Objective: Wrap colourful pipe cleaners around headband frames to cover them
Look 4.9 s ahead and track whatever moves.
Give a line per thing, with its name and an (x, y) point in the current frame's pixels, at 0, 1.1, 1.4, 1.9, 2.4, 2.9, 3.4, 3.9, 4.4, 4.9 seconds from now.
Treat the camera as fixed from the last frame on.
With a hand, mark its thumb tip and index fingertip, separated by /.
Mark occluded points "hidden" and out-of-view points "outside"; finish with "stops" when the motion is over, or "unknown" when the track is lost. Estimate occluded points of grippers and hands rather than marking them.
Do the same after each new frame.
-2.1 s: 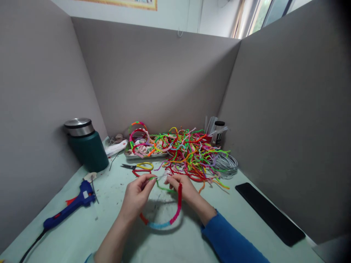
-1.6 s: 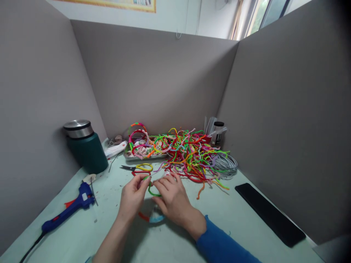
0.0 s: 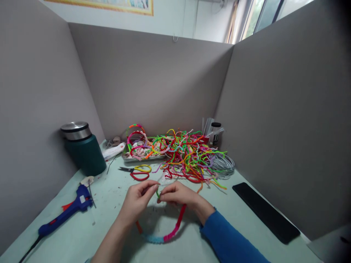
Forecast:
multicoloured wrapped headband: (158, 240) (159, 232) (157, 249) (160, 243) (159, 240) (157, 223) (159, 225) (160, 239) (163, 243) (160, 227)
green pipe cleaner: (158, 194) (156, 188) (163, 187) (160, 188) (162, 193) (155, 190) (156, 187) (161, 186) (158, 190) (160, 189)
left hand: (158, 186)/(160, 187) (154, 184)/(157, 185) (161, 191)/(162, 197) (162, 191)/(160, 196) (156, 184)/(157, 185) (149, 179)/(149, 181) (151, 181)/(153, 181) (161, 190)/(164, 194) (162, 192)/(159, 194) (153, 182)/(155, 182)
right hand: (161, 199)/(159, 203) (164, 189)/(158, 188) (167, 180)/(164, 181) (165, 183)/(165, 190) (166, 182)/(163, 190) (157, 195)/(157, 189) (162, 190)/(163, 192) (167, 183)/(165, 184) (164, 185)/(165, 191) (173, 170)/(170, 175)

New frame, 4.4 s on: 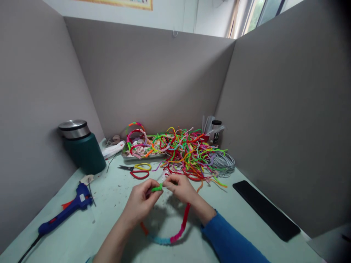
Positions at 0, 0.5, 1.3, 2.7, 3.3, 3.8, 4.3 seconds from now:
multicoloured wrapped headband: (163, 241) (160, 225) (161, 230) (161, 240) (159, 241) (158, 239) (160, 242)
left hand: (162, 191)/(160, 192) (153, 181)/(155, 181) (153, 180)/(153, 178) (161, 191)/(161, 187) (158, 187)/(161, 187) (156, 186)/(160, 187) (160, 190)/(161, 192)
right hand: (164, 184)/(165, 189) (173, 169)/(170, 174) (161, 185)/(159, 187) (166, 178)/(165, 182) (163, 192)/(161, 199) (161, 193)/(162, 195) (166, 179)/(165, 183)

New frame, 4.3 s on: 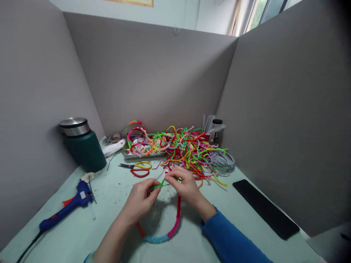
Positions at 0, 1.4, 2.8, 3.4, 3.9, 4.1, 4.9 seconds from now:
multicoloured wrapped headband: (160, 240) (160, 234) (160, 235) (162, 234) (159, 249) (160, 243) (158, 240)
green pipe cleaner: (161, 185) (160, 181) (159, 188) (158, 186) (163, 186) (158, 187) (148, 189)
left hand: (160, 188)/(162, 190) (156, 183)/(157, 185) (157, 182)/(157, 185) (156, 184)/(158, 185) (164, 191)/(163, 195) (163, 188)/(161, 192) (158, 185)/(161, 187)
right hand: (167, 177)/(166, 181) (167, 177)/(165, 177) (162, 191)/(162, 192) (161, 191)/(159, 192) (166, 179)/(166, 181) (165, 182)/(165, 185) (162, 185)/(163, 188)

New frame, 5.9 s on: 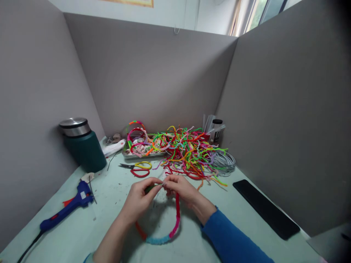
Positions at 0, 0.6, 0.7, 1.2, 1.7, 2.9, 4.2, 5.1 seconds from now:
multicoloured wrapped headband: (160, 240) (160, 238) (159, 241) (157, 250) (160, 239) (158, 247) (155, 249) (155, 231)
green pipe cleaner: (150, 188) (158, 186) (149, 190) (162, 187) (163, 184) hidden (150, 192) (159, 182)
left hand: (162, 186)/(163, 185) (158, 184)/(161, 186) (159, 186)/(162, 188) (164, 191)/(164, 194) (160, 184)/(162, 185) (161, 188)/(164, 191) (161, 188)/(158, 190) (152, 180)/(152, 190)

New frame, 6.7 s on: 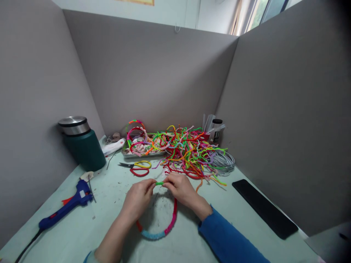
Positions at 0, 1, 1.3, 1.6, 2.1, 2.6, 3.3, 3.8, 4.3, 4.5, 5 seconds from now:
multicoloured wrapped headband: (155, 237) (138, 158) (144, 153) (144, 152) (146, 152) (149, 152) (158, 163) (161, 163) stops
green pipe cleaner: (160, 183) (165, 177) (168, 174) (168, 174) (167, 174) (169, 174) (163, 184) (161, 187) (162, 184) stops
left hand: (156, 184)/(159, 187) (142, 169)/(144, 169) (158, 177)/(155, 182) (157, 177)/(154, 181) (160, 183)/(158, 183) (154, 180)/(149, 178) (164, 185)/(162, 193) (161, 187)/(161, 193) (160, 182)/(161, 187) (164, 185)/(162, 192) (164, 186)/(162, 192)
right hand: (163, 185)/(164, 186) (162, 182)/(162, 183) (163, 177)/(163, 180) (163, 177)/(165, 181) (162, 177)/(163, 182) (164, 175)/(165, 181) (164, 174)/(164, 181) (162, 177)/(163, 184) (165, 173)/(165, 180) stops

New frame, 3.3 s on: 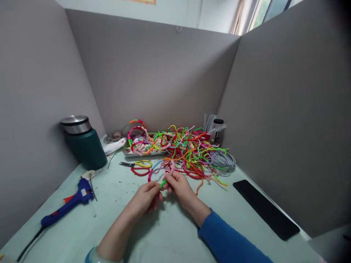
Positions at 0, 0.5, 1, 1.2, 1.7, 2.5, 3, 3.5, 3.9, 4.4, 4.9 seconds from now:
multicoloured wrapped headband: (159, 162) (162, 163) (162, 161) (162, 162) (163, 161) (156, 153) (160, 160) (162, 159) (165, 157) (164, 156) (159, 154)

